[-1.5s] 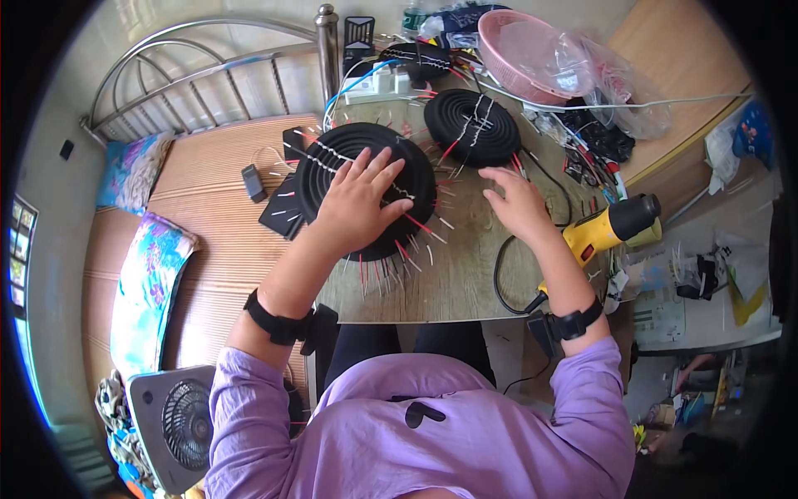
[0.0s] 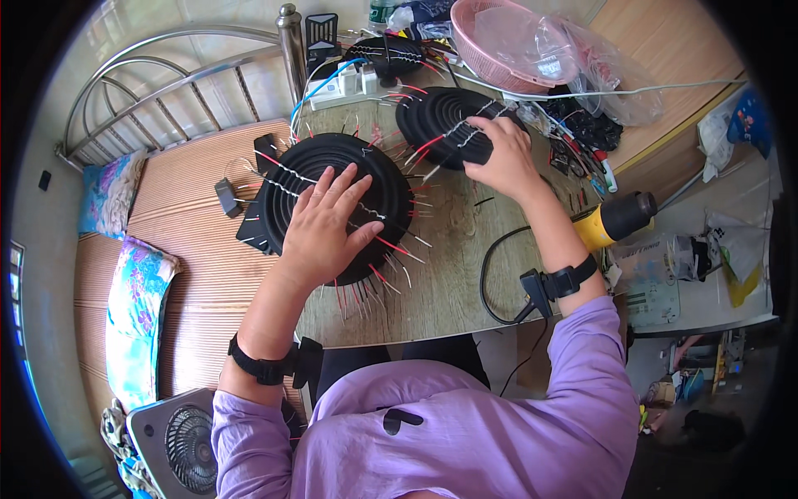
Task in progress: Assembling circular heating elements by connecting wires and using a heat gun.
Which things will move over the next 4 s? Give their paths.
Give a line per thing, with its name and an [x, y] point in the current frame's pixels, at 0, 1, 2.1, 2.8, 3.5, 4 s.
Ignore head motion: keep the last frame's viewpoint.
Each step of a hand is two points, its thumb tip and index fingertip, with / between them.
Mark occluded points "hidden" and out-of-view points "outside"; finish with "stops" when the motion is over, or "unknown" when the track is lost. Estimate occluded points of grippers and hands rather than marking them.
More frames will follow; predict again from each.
black ribbed disc with wire leads: [456, 125] [499, 190] [513, 214] [511, 209] [448, 290] [391, 266]
left hand: [375, 226]/[365, 178] [419, 260]/[418, 257] [422, 279]/[421, 276] [420, 284]/[424, 269] [385, 301]/[392, 279] [321, 245]/[320, 215]
right hand: [470, 166]/[475, 118] [476, 277]/[490, 215] [485, 288]/[503, 235] [478, 292]/[496, 238] [525, 244]/[515, 233] [502, 230]/[483, 230]

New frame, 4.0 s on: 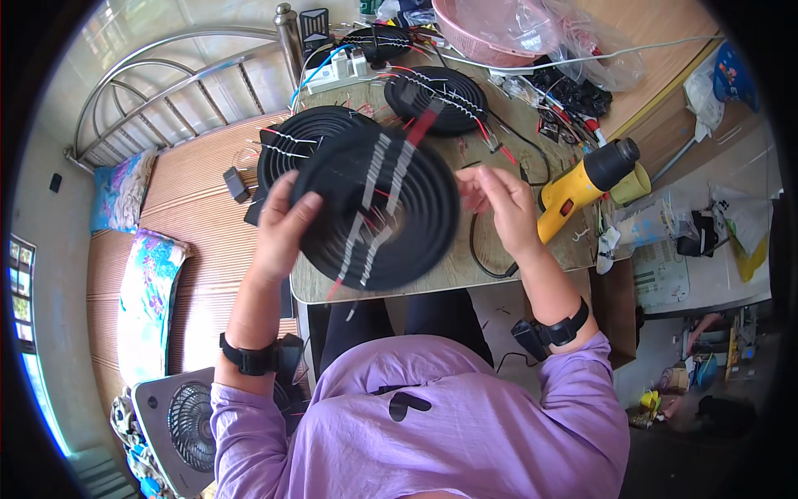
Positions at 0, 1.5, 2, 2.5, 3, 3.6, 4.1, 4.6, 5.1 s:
black ribbed disc with wire leads: [375, 210] [329, 164] stops
black ribbed disc with wire leads: [435, 96] [436, 94] [475, 94] [468, 217] [471, 224] [492, 231] [503, 195] [502, 146] [491, 154]
left hand: [312, 193]/[313, 171] [272, 149]/[269, 136] [331, 139]/[335, 121] [383, 161]/[396, 149] [376, 154]/[402, 150] [396, 156]/[414, 160] [402, 160]/[422, 158] [474, 242]/[478, 238] [466, 246]/[468, 246]
right hand: [477, 173]/[461, 176] [463, 112]/[459, 91] [543, 128]/[538, 100] [548, 226]/[532, 202] [523, 265]/[533, 219] [547, 254]/[555, 212] [551, 231]/[560, 196] [527, 201]/[538, 179] [520, 202]/[528, 180]

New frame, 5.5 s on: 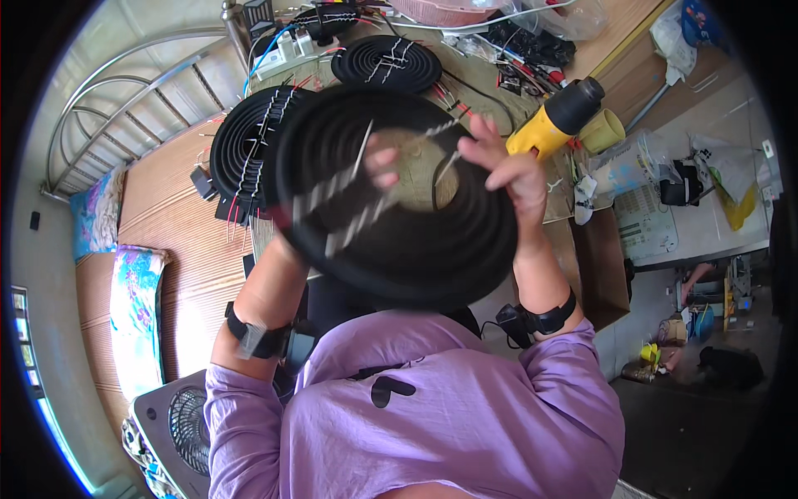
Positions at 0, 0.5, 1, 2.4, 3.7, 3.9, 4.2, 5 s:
black ribbed disc with wire leads: [397, 193] [414, 219] [417, 221] [650, 149] [633, 146] [635, 141] [653, 150] [510, 210]
left hand: [343, 155]/[376, 145] [356, 189]/[375, 167] [372, 199]/[386, 180] [385, 177]/[401, 166] unknown
right hand: [479, 175]/[486, 170] [493, 188]/[487, 194] [481, 145]/[468, 148] [661, 189]/[666, 167] [645, 195]/[646, 159] [643, 191]/[646, 154] [657, 198]/[661, 175] [564, 228]/[562, 192]

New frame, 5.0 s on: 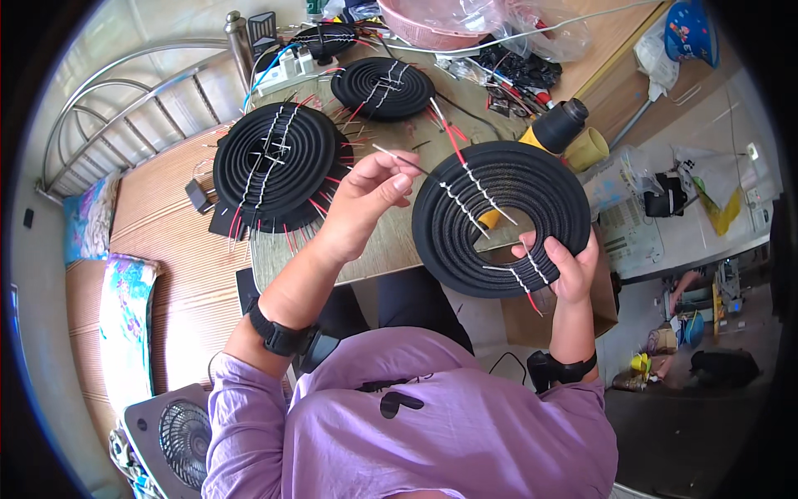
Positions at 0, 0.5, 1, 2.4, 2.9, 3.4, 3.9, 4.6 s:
black ribbed disc with wire leads: [501, 222] [494, 229] [478, 242] [475, 243] [476, 239] [477, 240] [474, 240] [376, 161]
left hand: [403, 176]/[410, 162] [397, 174]/[406, 170] [396, 183]/[405, 185] [390, 173]/[400, 180] [382, 166]/[392, 171] [402, 186]/[405, 183] [397, 183]/[401, 182] [300, 157]/[301, 134]
right hand: [552, 238]/[548, 205] [543, 242]/[539, 208] [519, 255]/[514, 221] [521, 251]/[511, 220] [522, 247]/[515, 215] [523, 247]/[515, 216] [521, 246]/[513, 215] [451, 159]/[438, 133]

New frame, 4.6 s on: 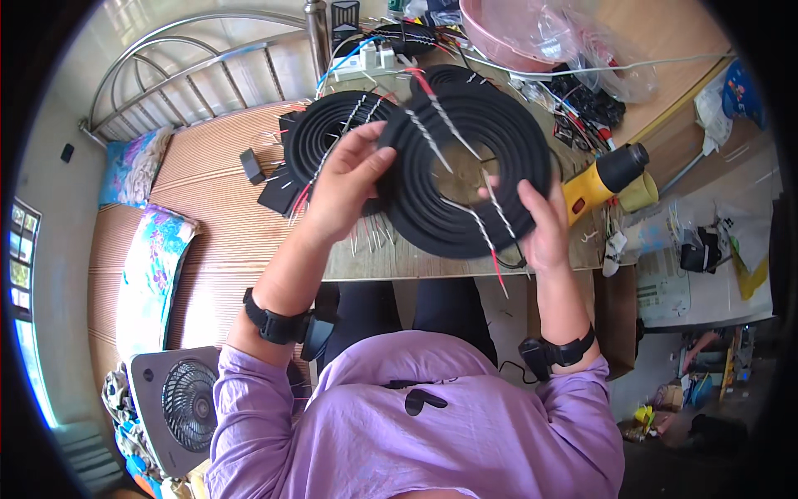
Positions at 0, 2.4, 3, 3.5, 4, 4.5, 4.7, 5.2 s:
black ribbed disc with wire leads: [464, 171] [357, 137] [353, 127] stops
black ribbed disc with wire leads: [451, 75] [469, 86] [473, 118] [531, 185] [554, 184] [586, 199] [600, 208] [709, 212]
left hand: [385, 150]/[388, 128] [404, 159]/[393, 117] [428, 141]/[442, 145] [471, 191]/[477, 194] [478, 229]/[479, 230] [486, 232]/[490, 227] [480, 232]/[484, 224] [470, 212]/[474, 208]
right hand: [528, 183]/[518, 156] [525, 134]/[516, 105] [530, 181]/[513, 159] [582, 184]/[576, 160] [599, 196]/[597, 177] [620, 229]/[621, 201] [631, 243]/[634, 213] [692, 253]/[703, 239]

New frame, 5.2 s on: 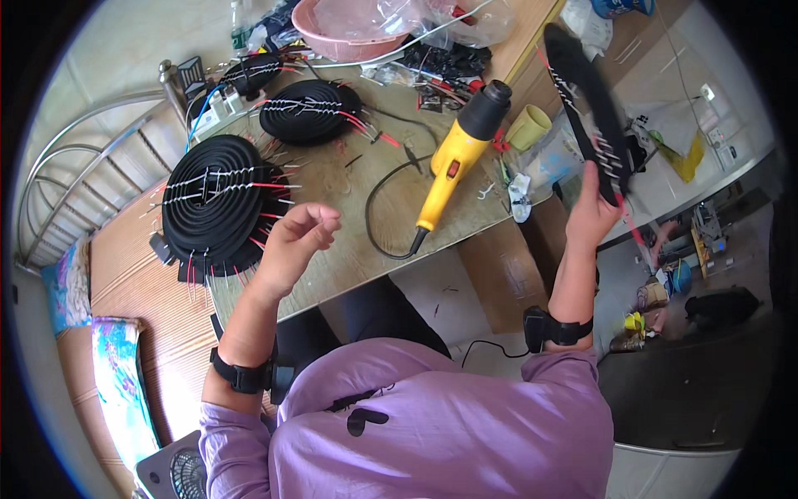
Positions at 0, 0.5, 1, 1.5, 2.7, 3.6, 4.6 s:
black ribbed disc with wire leads: [589, 115] [539, 123] [544, 136] [450, 154] [342, 169] [334, 170] [366, 183]
left hand: [331, 224]/[336, 219] [331, 227]/[336, 221] [335, 227]/[337, 221] [319, 218]/[320, 187] [274, 197]/[277, 176] [266, 195]/[265, 176] [292, 205]/[285, 174]
right hand: [596, 165]/[603, 146] [570, 167]/[570, 143] [580, 179]/[573, 154] [527, 182]/[529, 139] [440, 228]/[428, 224] [419, 220]/[407, 223] [409, 230]/[404, 213]

